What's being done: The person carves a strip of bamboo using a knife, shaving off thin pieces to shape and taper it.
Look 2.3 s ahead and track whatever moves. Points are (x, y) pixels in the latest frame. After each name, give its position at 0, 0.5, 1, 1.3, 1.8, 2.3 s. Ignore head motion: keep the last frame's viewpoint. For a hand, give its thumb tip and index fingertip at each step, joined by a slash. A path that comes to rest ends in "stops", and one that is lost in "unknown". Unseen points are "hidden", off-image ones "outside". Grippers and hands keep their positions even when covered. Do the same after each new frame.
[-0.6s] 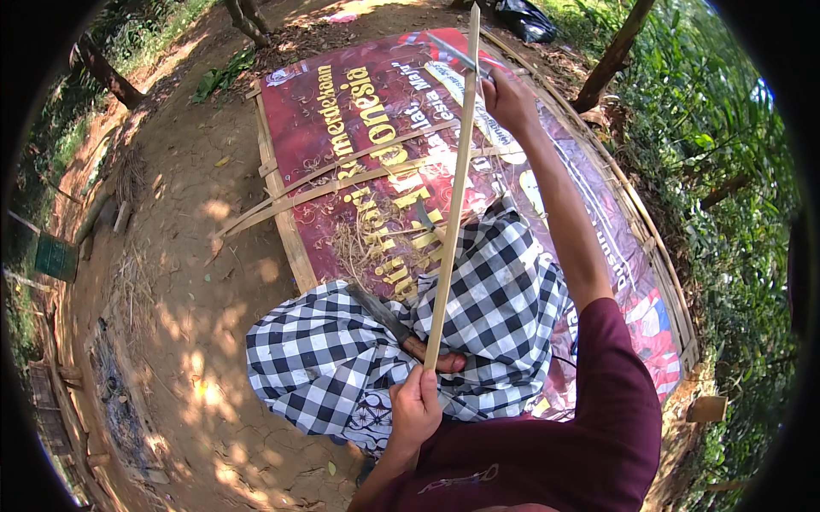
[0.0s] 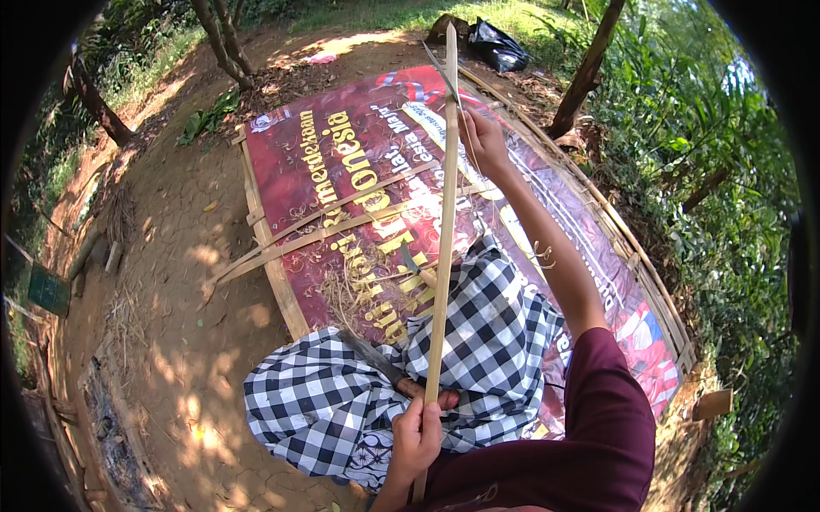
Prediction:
long pointed bamboo strip: (446, 250) (462, 217) (429, 215) (419, 205) (417, 254) (370, 270)
small carving knife: (448, 84) (481, 71) (466, 25) (470, 19) (416, 119) (490, 148)
left hand: (432, 401)/(440, 411) (448, 350)/(455, 372) (417, 278)/(421, 304) (404, 263)/(408, 296) (399, 376)/(408, 399) (372, 397)/(381, 418)
right hand: (459, 114)/(461, 127) (482, 94)/(467, 115) (481, 56)/(478, 71) (479, 50)/(474, 67) (437, 141)/(451, 141) (493, 157)/(501, 171)

